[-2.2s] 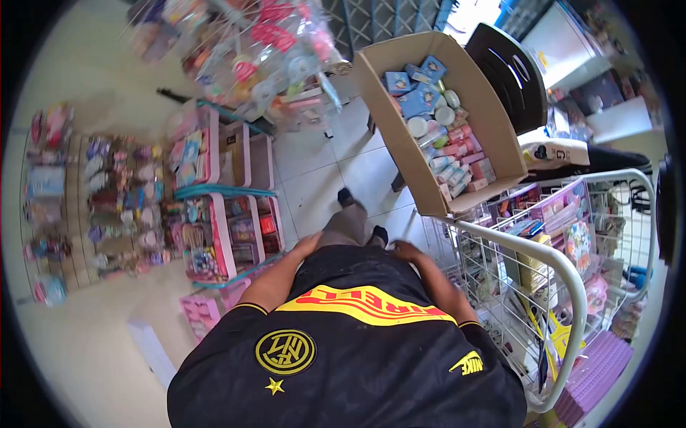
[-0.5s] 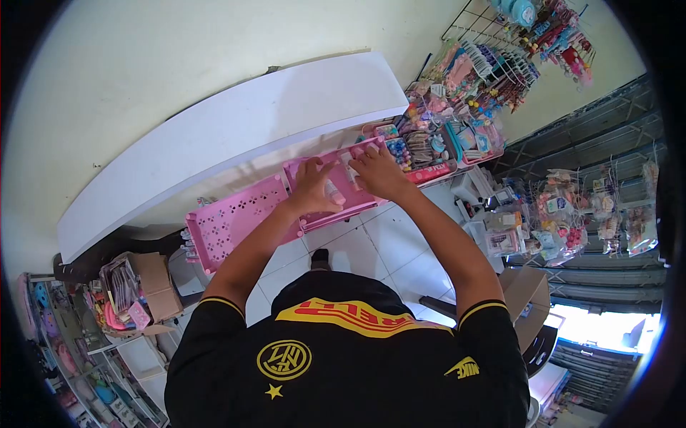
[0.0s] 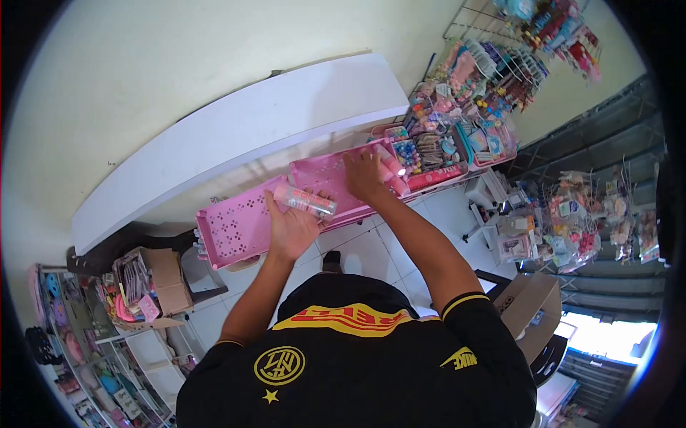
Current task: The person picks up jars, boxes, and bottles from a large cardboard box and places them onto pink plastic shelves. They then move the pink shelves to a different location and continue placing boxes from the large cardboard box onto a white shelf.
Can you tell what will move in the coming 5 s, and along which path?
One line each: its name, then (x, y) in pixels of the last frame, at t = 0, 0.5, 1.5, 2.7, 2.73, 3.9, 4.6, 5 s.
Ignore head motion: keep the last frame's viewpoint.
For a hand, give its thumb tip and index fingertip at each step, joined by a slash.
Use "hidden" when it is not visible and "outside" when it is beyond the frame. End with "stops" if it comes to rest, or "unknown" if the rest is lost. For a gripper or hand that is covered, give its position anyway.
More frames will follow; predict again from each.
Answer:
clear bottle with pink cap: (305, 200) (435, 241) (531, 350) (499, 344) (500, 345) hidden hidden hidden
clear bottle with pink cap: (364, 156) (455, 246) (517, 366) (498, 340) (498, 339) hidden hidden hidden
left hand: (269, 190)/(315, 189) (439, 249)/(438, 234) (528, 353)/(533, 348) (501, 339)/(504, 340) (502, 338)/(506, 341) (435, 299)/(424, 291) (382, 225)/(384, 217) (362, 196)/(376, 185)
right hand: (347, 177)/(349, 156) (454, 255)/(469, 238) (523, 360)/(521, 361) (503, 345)/(494, 349) (502, 344)/(494, 349) (459, 330)/(462, 324) (403, 293)/(401, 289) (400, 280)/(402, 272)

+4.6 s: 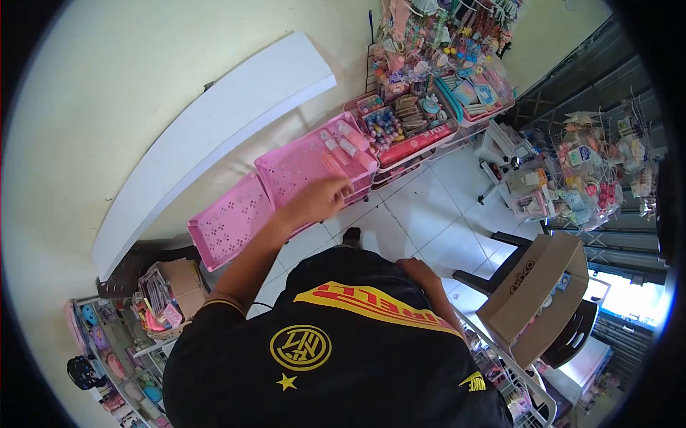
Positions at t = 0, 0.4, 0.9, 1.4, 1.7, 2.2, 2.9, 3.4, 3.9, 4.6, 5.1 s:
slim pink bottle: (333, 167) (327, 170) (274, 211) (326, 180) (479, 212) (558, 305) (556, 303) (550, 325) hidden hidden hidden
slim pink bottle: (334, 148) (334, 148) (357, 163) (389, 186) (494, 260) (535, 332) (523, 323) (539, 327) (539, 327) hidden hidden
left hand: (347, 207)/(350, 197) (323, 180)/(334, 165) (288, 213)/(279, 201) (343, 186)/(335, 171) (480, 224)/(488, 208) (560, 308)/(559, 305) (556, 306)/(555, 303) (548, 322)/(547, 321) (534, 295)/(530, 300) (537, 306)/(546, 311) (429, 270)/(414, 267)
right hand: (397, 273)/(397, 268) (389, 259)/(393, 251) (325, 157)/(320, 141) (399, 201)/(397, 183) (491, 270)/(500, 262) (540, 333)/(541, 327) (525, 316)/(520, 324) (543, 319)/(537, 318) (528, 324)/(522, 327) (526, 315)/(540, 317) (527, 313)/(541, 311)

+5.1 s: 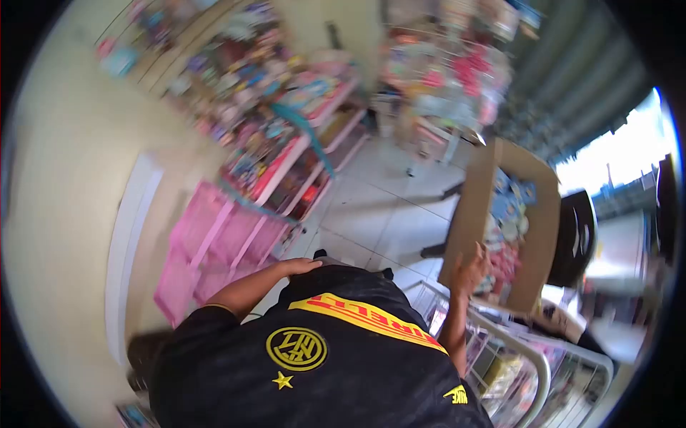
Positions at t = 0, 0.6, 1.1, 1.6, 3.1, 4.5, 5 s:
slim pink bottle: (209, 205) (209, 205) (179, 234) (171, 276) (508, 232) hidden hidden
slim pink bottle: (219, 190) (219, 190) (219, 190) (214, 186) (491, 272) hidden hidden
left hand: (323, 263)/(319, 267) (218, 232)/(219, 224) (184, 236)/(178, 226) (169, 274)/(167, 264) (517, 231)/(518, 232) (465, 216)/(471, 211) (306, 280)/(306, 283)
right hand: (463, 254)/(480, 243) (295, 244)/(289, 226) (232, 215)/(224, 203) (211, 200)/(204, 192) (509, 273)/(504, 268) (472, 249)/(491, 242) (414, 294)/(413, 295)

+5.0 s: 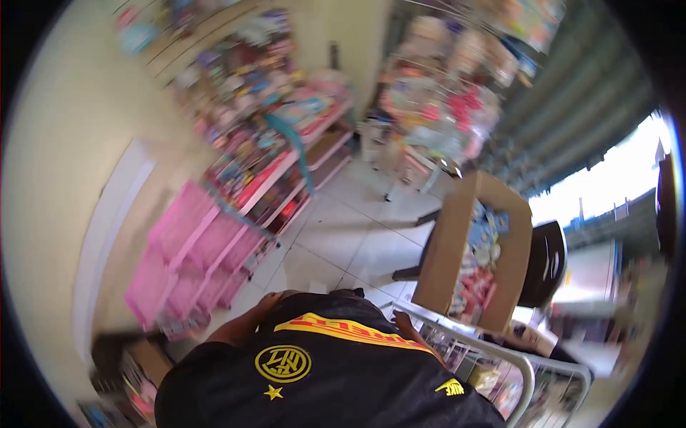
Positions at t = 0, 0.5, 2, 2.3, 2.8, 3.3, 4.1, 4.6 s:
pink plastic tiered rack: (150, 287) (150, 287) (196, 318) (202, 341) (205, 376) (209, 388) (252, 398) (252, 398)
pink plastic tiered rack: (180, 223) (180, 223) (215, 264) (249, 262) (304, 251) (305, 241) (295, 232) (295, 232)
small green box: hidden hidden hidden hidden hidden hidden (195, 243) (236, 229)
left hand: (284, 293)/(283, 296) (219, 331)/(224, 329) (182, 347)/(188, 343) (183, 366)/(185, 363) (178, 391)/(179, 388) (171, 393)/(166, 393) (236, 352)/(245, 356) (228, 314)/(221, 314)
right hand: (390, 312)/(389, 313) (324, 305)/(327, 297) (227, 280)/(234, 275) (268, 263)/(273, 250) (317, 230)/(314, 220) (313, 226)/(311, 209) (267, 317)/(274, 313) (249, 233)/(251, 231)

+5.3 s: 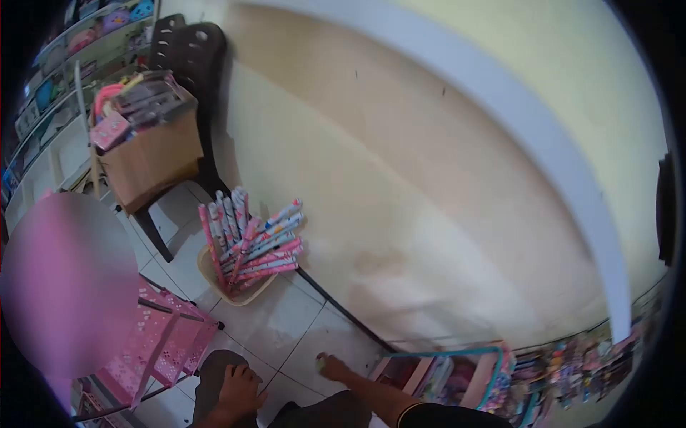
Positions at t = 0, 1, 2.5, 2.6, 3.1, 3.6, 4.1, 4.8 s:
pink plastic tiered rack: (139, 342) (49, 312) (327, 409) (329, 393) (314, 399) (279, 401) (254, 417) outside
pink plastic tiered rack: hidden hidden outside outside outside (492, 423) (509, 399) (520, 385)
small green box: (320, 365) hidden hidden outside outside outside outside hidden
left hand: (267, 394)/(259, 383) (50, 324)/(36, 251) (293, 375)/(288, 358) (291, 362)/(289, 350) (252, 396)/(265, 387) (221, 402)/(252, 386) (204, 420)/(223, 411) outside

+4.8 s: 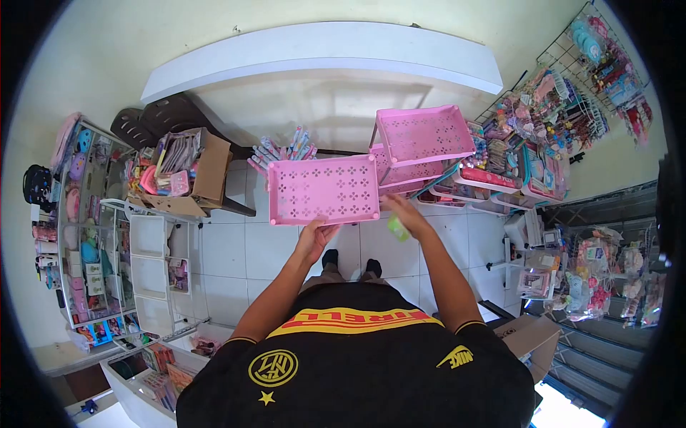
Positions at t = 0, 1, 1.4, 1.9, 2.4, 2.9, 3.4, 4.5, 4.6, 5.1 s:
pink plastic tiered rack: (324, 189) (327, 151) (328, 148) (330, 149) (331, 161) (330, 156) (330, 156) (330, 156) (330, 156) (330, 149)
pink plastic tiered rack: (424, 135) (424, 149) (428, 156) (427, 164) stops
small green box: (399, 228) (405, 188) (398, 193) (396, 202) (417, 262) (526, 372) (491, 369) hidden hidden hidden
left hand: (322, 219)/(329, 215) (323, 182)/(327, 178) (324, 176)/(328, 172) (323, 175)/(329, 174) (316, 173)/(325, 176) (401, 223)/(397, 219) (426, 265)/(420, 259) (345, 239)/(342, 232) (323, 210)/(319, 202) (337, 179)/(327, 136)
right hand: (386, 196)/(386, 192) (417, 171)/(412, 174) (414, 175)/(409, 179) (413, 184)/(407, 187) (437, 243)/(424, 245) (528, 377)/(530, 372) (494, 373)/(493, 371) (466, 221)/(470, 210) (451, 188)/(459, 175) (414, 184)/(430, 156)

